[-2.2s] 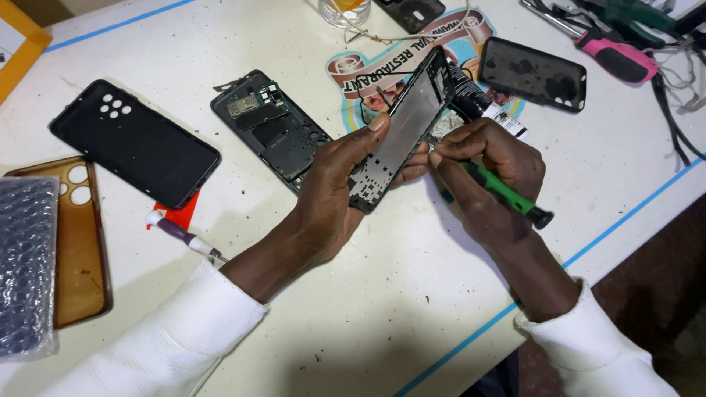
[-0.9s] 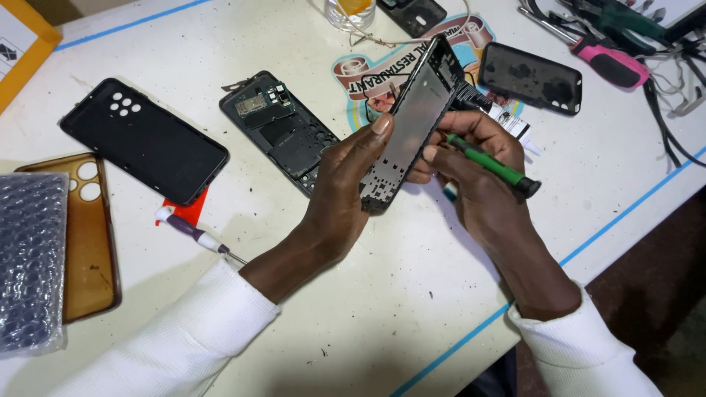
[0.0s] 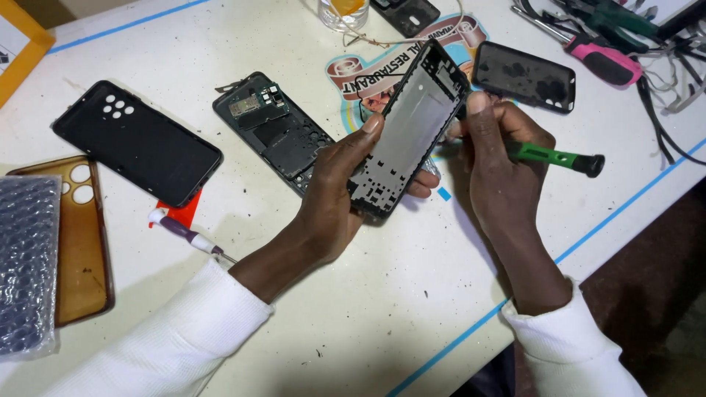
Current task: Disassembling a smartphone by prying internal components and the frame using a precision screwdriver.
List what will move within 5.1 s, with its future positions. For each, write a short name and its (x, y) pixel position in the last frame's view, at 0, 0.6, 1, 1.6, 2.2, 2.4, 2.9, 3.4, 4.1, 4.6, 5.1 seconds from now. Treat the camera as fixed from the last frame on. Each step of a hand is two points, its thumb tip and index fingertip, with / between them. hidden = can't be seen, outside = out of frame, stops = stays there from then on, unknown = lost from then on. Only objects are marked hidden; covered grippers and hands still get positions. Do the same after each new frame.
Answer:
smartphone frame with silver metal plate: (409, 130) (407, 126) (405, 130) (428, 132) (398, 130) (402, 131) (405, 135) (385, 72) (324, 97) stops
green precision screwdriver: (534, 153) (482, 175) (507, 158) (474, 179) (541, 166) (495, 177) (546, 144) (527, 160) (433, 243) (419, 236) (422, 234)
left hand: (375, 120)/(428, 141) (375, 118)/(411, 136) (375, 122)/(425, 139) (407, 150)/(423, 117) (350, 107)/(421, 124) (355, 111)/(413, 109) (361, 114)/(428, 147) (401, 137)/(407, 93) (364, 101)/(397, 94) (364, 102)/(394, 96) (367, 107)/(391, 97)
right hand: (478, 97)/(455, 135) (418, 159)/(431, 149) (451, 119)/(445, 148) (439, 153)/(443, 162) (494, 114)/(486, 117) (431, 145)/(446, 151) (503, 95)/(511, 108) (457, 121)/(460, 143) (386, 220)/(394, 202) (382, 219)/(381, 210) (387, 215)/(384, 197)

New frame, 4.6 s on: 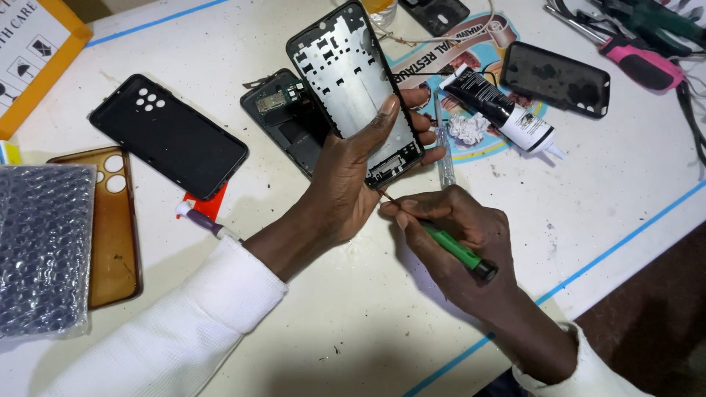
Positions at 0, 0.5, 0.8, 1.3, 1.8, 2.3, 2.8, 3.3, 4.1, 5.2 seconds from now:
smartphone frame with silver metal plate: (355, 95) (354, 96) (357, 96) (356, 99) (357, 100) (357, 100) (354, 97) (373, 96) (353, 99) (355, 101)
green precision screwdriver: (443, 239) (447, 238) (441, 243) (449, 239) (443, 241) (442, 240) (448, 239) (419, 244) (467, 248) (449, 237)
left hand: (396, 103)/(425, 97) (399, 107)/(421, 98) (400, 110)/(424, 101) (402, 109)/(431, 102) (399, 102)/(428, 104) (399, 104)/(431, 105) (393, 100)/(424, 103) (405, 118)/(428, 99) (408, 114)/(419, 116) (406, 117)/(415, 121)
right hand: (406, 220)/(406, 211) (412, 216)/(409, 199) (402, 221)/(399, 208) (404, 212)/(409, 208) (402, 218)/(400, 210) (400, 219)/(397, 209) (401, 214)/(401, 205) (388, 191)/(398, 201) (405, 218)/(414, 208) (399, 212)/(398, 208)

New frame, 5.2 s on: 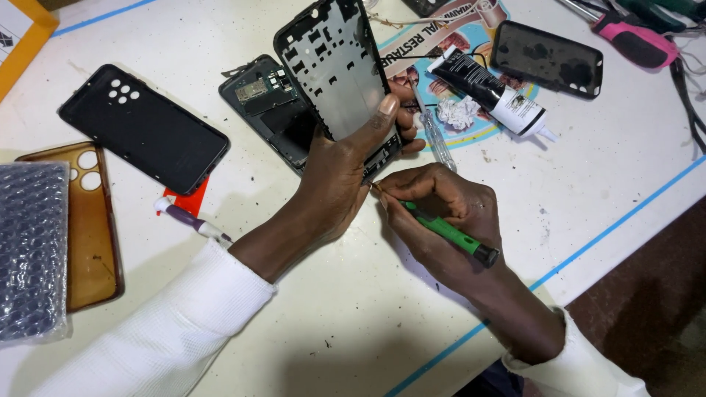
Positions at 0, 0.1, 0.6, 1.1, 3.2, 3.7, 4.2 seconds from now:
smartphone frame with silver metal plate: (338, 86) (338, 86) (338, 90) (350, 90) (348, 181) (345, 186) (351, 149)
green precision screwdriver: (439, 226) (453, 216) (463, 200) (468, 201) (434, 215) stops
left hand: (392, 102)/(402, 106) (394, 101)/(402, 97) (388, 100)/(402, 97) (400, 108)/(419, 101) (380, 196)/(372, 187) (377, 191)/(372, 187) (387, 165)/(379, 149)
right hand: (387, 201)/(387, 197) (398, 186)/(405, 188) (417, 166)/(425, 168) (421, 159)/(434, 154) unknown

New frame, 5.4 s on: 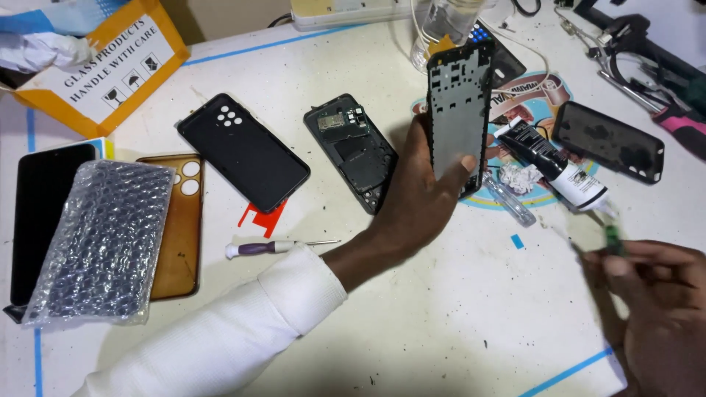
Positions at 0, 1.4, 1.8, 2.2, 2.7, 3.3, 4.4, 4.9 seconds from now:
smartphone frame with silver metal plate: (459, 119) (460, 122) (467, 96) (461, 76) (474, 86) (468, 96) (484, 108) (498, 131)
green precision screwdriver: (612, 237) hidden hidden hidden (516, 160) (498, 185) (525, 156) (579, 130)
left hand: (471, 155)/(453, 110) (478, 130)/(465, 107) (479, 122)/(462, 90) (478, 90)/(474, 75) (443, 60)/(484, 66) (435, 72)/(477, 92) (450, 74)/(497, 90) (482, 97)/(519, 160)

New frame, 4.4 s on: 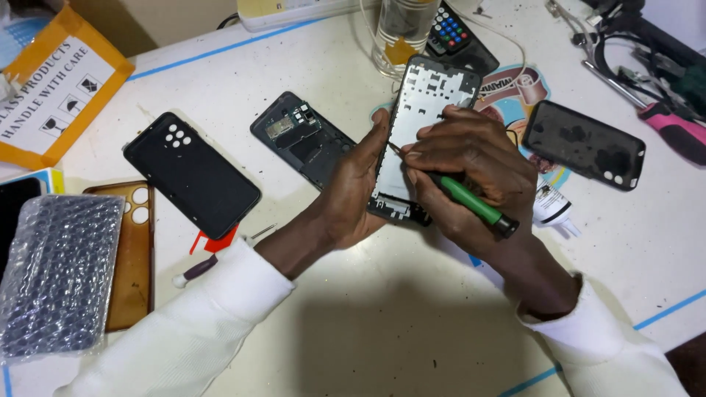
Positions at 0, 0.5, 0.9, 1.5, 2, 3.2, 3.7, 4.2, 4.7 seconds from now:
smartphone frame with silver metal plate: (422, 139) (433, 167) (434, 167) (439, 165) (442, 164) (441, 165) (445, 171) (442, 163) (431, 157)
green precision screwdriver: (459, 193) (510, 173) (529, 178) (594, 165) (582, 178) (575, 177) (576, 180) (528, 235) (493, 275)
left hand: (382, 109)/(440, 116) (408, 139)/(460, 190) (409, 140)/(461, 183) (409, 140)/(461, 174) (413, 142)/(462, 173) (411, 141)/(463, 174) (419, 150)/(468, 173) (412, 144)/(462, 180) (402, 141)/(451, 176)
right hand: (410, 168)/(410, 161) (470, 124)/(474, 119) (488, 124)/(493, 128) (528, 126)/(542, 134) (534, 132)/(546, 138) (526, 128)/(536, 135) (530, 135)/(533, 147) (479, 206)/(483, 215) (441, 242)/(448, 245)

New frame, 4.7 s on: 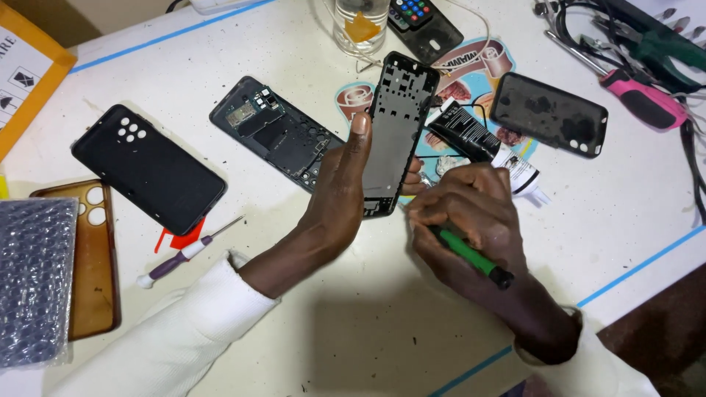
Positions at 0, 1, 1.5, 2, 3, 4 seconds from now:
smartphone frame with silver metal plate: (394, 135) (401, 138) (401, 142) (392, 135) (423, 135) (400, 138)
green precision screwdriver: (463, 250) (466, 245) (478, 231) (434, 232) (432, 218) (428, 227)
left hand: (361, 119)/(418, 154) (368, 117)/(420, 169) (368, 120)/(425, 158) (352, 118)/(420, 155) (385, 151)/(433, 124) (357, 134)/(424, 155)
right hand: (411, 221)/(417, 223) (419, 213)/(423, 214) (428, 200)/(428, 204) (406, 200)/(414, 173) (418, 185)/(422, 196) (410, 185)/(418, 198)

